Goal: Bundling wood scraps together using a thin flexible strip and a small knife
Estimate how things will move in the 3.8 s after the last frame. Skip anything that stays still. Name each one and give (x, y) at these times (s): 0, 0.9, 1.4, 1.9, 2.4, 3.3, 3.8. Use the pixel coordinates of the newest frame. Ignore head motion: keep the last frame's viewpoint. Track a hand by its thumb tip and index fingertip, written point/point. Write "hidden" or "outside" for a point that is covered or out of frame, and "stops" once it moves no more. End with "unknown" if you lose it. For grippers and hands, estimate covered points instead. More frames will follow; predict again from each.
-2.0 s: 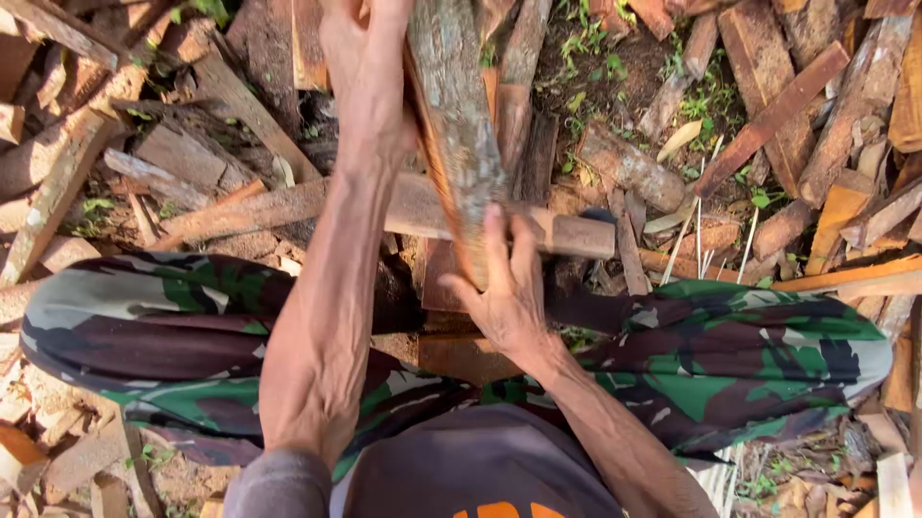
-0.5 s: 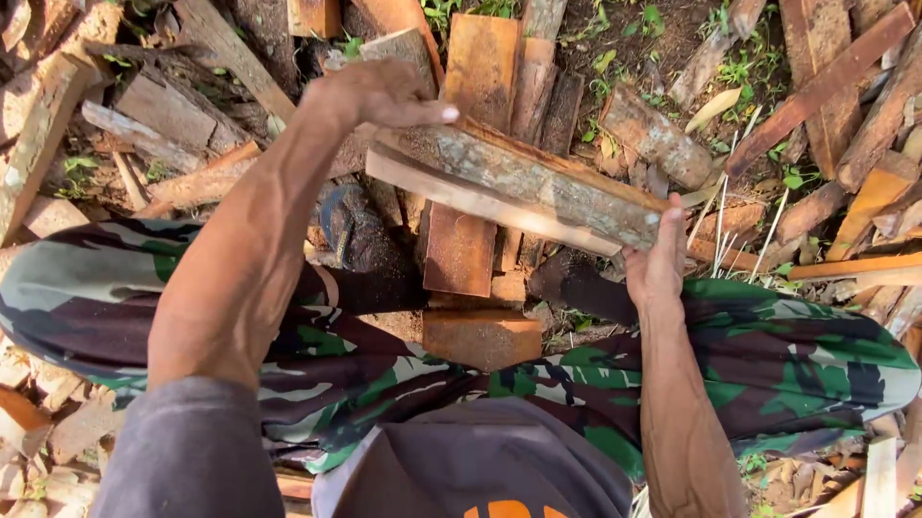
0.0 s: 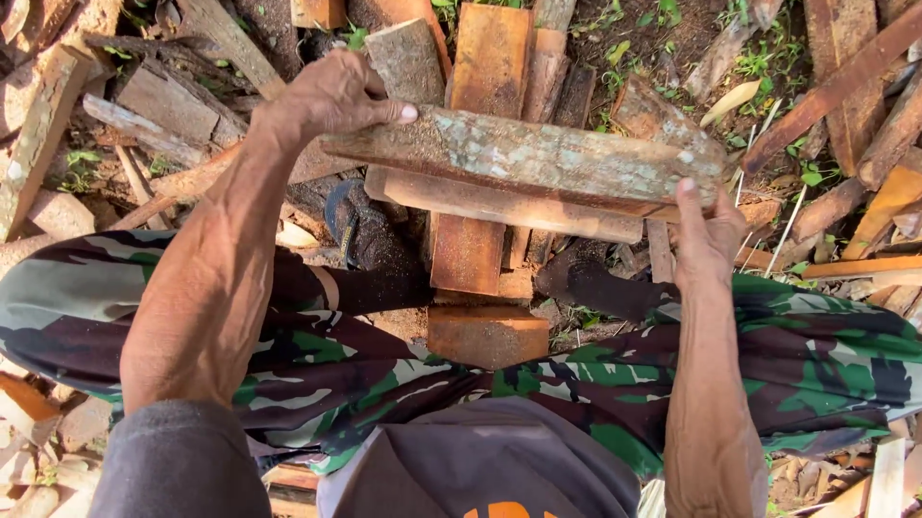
wide lichen-spotted bark slab: (521, 158) (506, 159) (454, 182) (444, 168) (435, 160) (432, 207) (442, 191)
pale flat wood plank: (501, 207) (489, 205) (439, 220) (432, 208) (405, 183) hidden hidden
left hand: (409, 110)/(376, 119) (358, 96)/(352, 105) (302, 128)/(298, 133) (490, 153)/(456, 113) (483, 205)/(452, 128) (447, 218)/(461, 174) (445, 205)/(450, 151)
right hand: (682, 182)/(691, 175) (658, 188)/(653, 181) (600, 190)/(595, 199) (595, 181)/(602, 189) (597, 192)/(597, 189) (620, 199)/(609, 179) outside

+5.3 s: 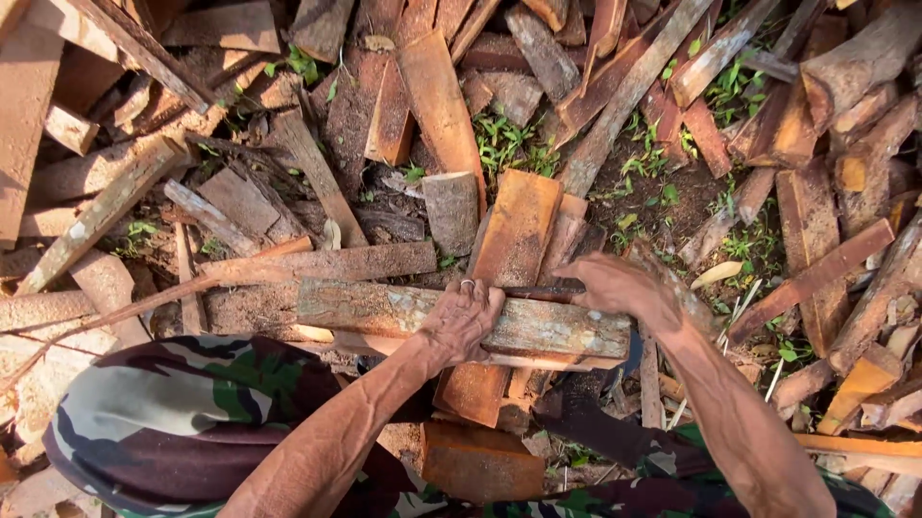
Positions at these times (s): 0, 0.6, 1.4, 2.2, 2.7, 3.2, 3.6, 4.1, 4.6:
wide lichen-spotted bark slab: (464, 319) (442, 333) (453, 343) (466, 300) (470, 306) (471, 317) (474, 317) (473, 316) (460, 316)
pale flat wood plank: (461, 353) (452, 367) (448, 377) (470, 339) (473, 345) (457, 344) (459, 348) (452, 346) (446, 352)
narrow orange slat with bark edge: hidden outside outside (742, 158) (505, 231) (469, 276) (475, 279) (534, 231) (617, 245)
left hand: (484, 356)/(485, 300) (492, 369)/(486, 306) (494, 377)/(491, 326) (491, 339)/(493, 283) (495, 345)/(501, 282) (497, 336)/(510, 294) (501, 332)/(503, 297) (501, 320)/(502, 297) (507, 325)/(502, 304)
right hand: (578, 300)/(555, 272) (532, 372)/(514, 301) outside (700, 191)/(711, 205) (594, 280)/(583, 271) (562, 303)/(553, 301) (561, 302)/(550, 301) (603, 294)/(600, 292) (598, 249)/(594, 235)

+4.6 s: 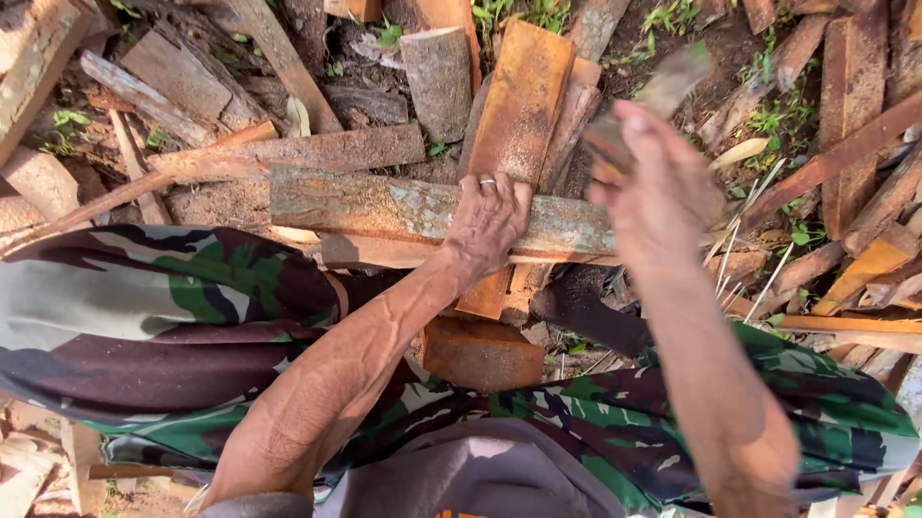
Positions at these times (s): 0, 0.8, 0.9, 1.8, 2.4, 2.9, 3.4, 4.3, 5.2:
wide lichen-spotted bark slab: (454, 216) (463, 219) (464, 220) (471, 230) (479, 223) (476, 211) (472, 212) (496, 199) (512, 202)
pale flat wood plank: (439, 256) (441, 253) (442, 253) (442, 253) (441, 249) (444, 240) (420, 246) (507, 240) (521, 245)
thin dark-edged wood slat: hidden hidden hidden (444, 191) (460, 182) hidden hidden hidden hidden
narrow orange slat with bark edge: (648, 115) (552, 90) (559, 96) (461, 180) (492, 168) (485, 177) (485, 181) (503, 163) (512, 163)
left hand: (507, 224)/(501, 200) (494, 233)/(502, 197) (492, 233)/(501, 199) (500, 226)/(508, 202) (502, 219)/(509, 192) (503, 205)/(505, 180) (508, 220)/(520, 178) (519, 241)/(533, 152) (535, 225)/(538, 161)
right hand: (629, 117)/(623, 100) (591, 143)/(592, 94) (599, 143)/(597, 89) (574, 193)/(546, 166) (562, 193)/(536, 177) (567, 189)/(541, 183) (648, 152)/(600, 162) (680, 190)/(660, 175) (666, 185)/(650, 186)

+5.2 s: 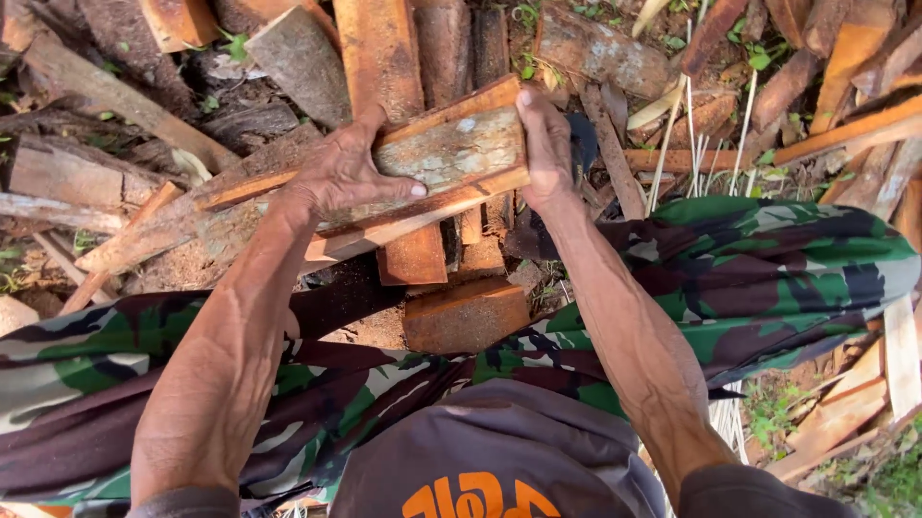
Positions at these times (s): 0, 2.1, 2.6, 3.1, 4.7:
wide lichen-spotted bark slab: (382, 180) (359, 144) (408, 169) (380, 186) (376, 193)
pale flat wood plank: (411, 219) (393, 203) (425, 230) (423, 218) (413, 222)
narrow orange slat with bark edge: (367, 141) (415, 25) (404, 123) (369, 153) (364, 149)
thin flexible bamboo strip: hidden outside (826, 8) (635, 1) (528, 189)
left hand: (417, 194)/(397, 128) (371, 56)/(337, 94) (403, 105)/(387, 160) (426, 102)/(409, 109) (417, 78)/(421, 111)
right hand: (525, 102)/(513, 108) outside (786, 171)/(789, 170) (756, 39)/(723, 8) (581, 201)/(584, 191)

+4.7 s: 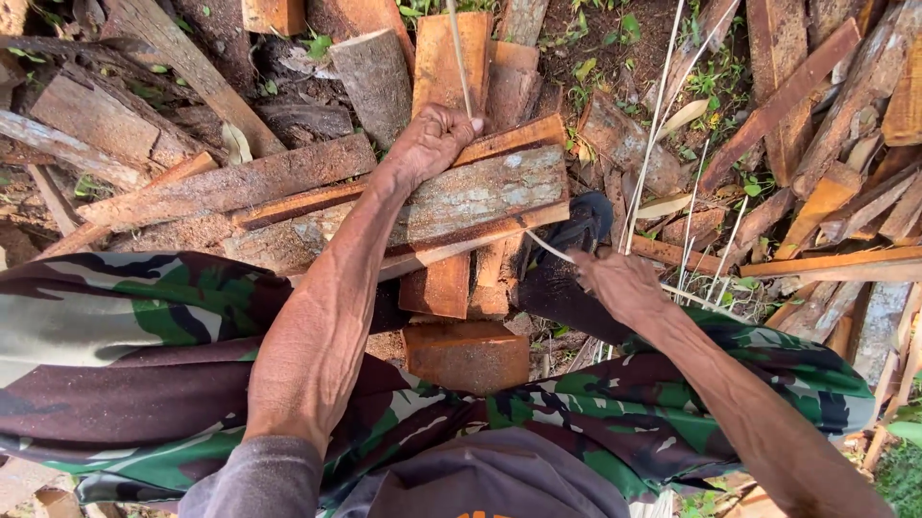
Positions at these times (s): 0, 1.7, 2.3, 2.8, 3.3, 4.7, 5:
wide lichen-spotted bark slab: (403, 216) (376, 224) (388, 210) (390, 207) (399, 207) (369, 212) (348, 210)
pale flat wood plank: (432, 252) (407, 273) (413, 242) (413, 246) (425, 245) (408, 253) (396, 251)
narrow orange slat with bark edge: (403, 173) (399, 178) (385, 170) (398, 169) (407, 168) (396, 169) (375, 167)
thin flexible bamboo strip: (545, 245) (512, 254) (493, 196) (491, 206) (497, 206) (475, 158) (486, 189)
left hand: (472, 122)/(466, 151) (485, 141)/(467, 143) (480, 194)/(457, 173) (491, 200)/(457, 185) (515, 199)/(485, 141) (472, 152)/(475, 145) (476, 167)/(485, 137)
right hand: (587, 265)/(588, 257) (541, 220)/(544, 223) (492, 160)/(515, 119) unknown

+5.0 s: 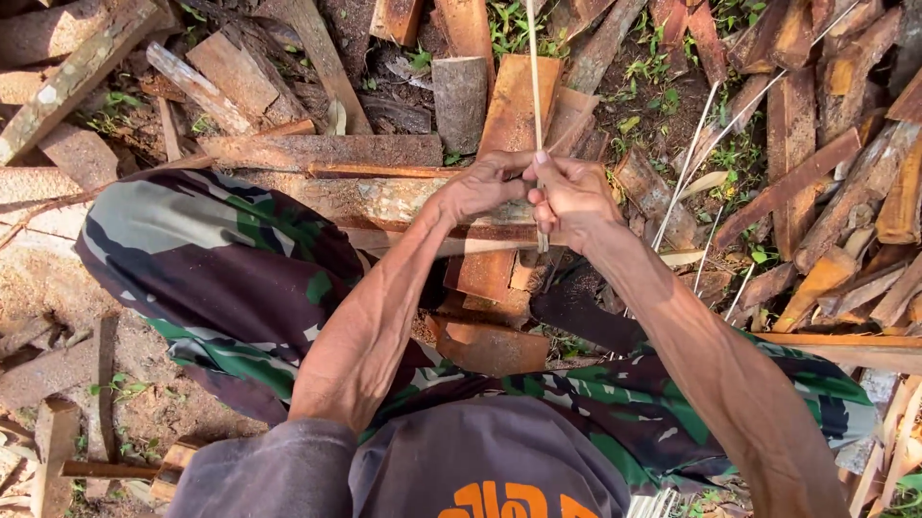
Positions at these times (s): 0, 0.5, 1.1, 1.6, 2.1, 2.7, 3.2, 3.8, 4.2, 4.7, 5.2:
wide lichen-spotted bark slab: (418, 201) (443, 204) (441, 210) (441, 210) (441, 210) (441, 210) (441, 210) (430, 205) (423, 202) stops
pale flat wood plank: (454, 245) (459, 244) (465, 249) (465, 249) (465, 249) (465, 249) (465, 249) (442, 240) (424, 240) (423, 241) (417, 236)
thin flexible bamboo strip: (542, 209) (537, 211) (536, 226) (532, 200) (532, 217) (530, 201) (527, 216) (528, 218) (526, 181) (525, 215) (527, 216)
left hand: (537, 188)/(549, 165) (534, 137)/(530, 164) (523, 132)/(529, 134) (521, 100)/(529, 108) (520, 97)/(517, 112) (509, 92)/(519, 98) (535, 170)/(535, 151) (538, 199)/(543, 178) (520, 204)/(524, 195) (535, 205)/(540, 196) (537, 205)/(546, 193)
right hand: (541, 156)/(530, 171) (547, 166)/(553, 171) (547, 184)/(526, 189) (524, 204)/(503, 208) (517, 241)/(509, 251) (509, 218)/(502, 232) (485, 279)/(503, 281) (563, 180)/(550, 199) (531, 230)/(505, 220) (555, 146)/(536, 115) (606, 248)/(614, 246)

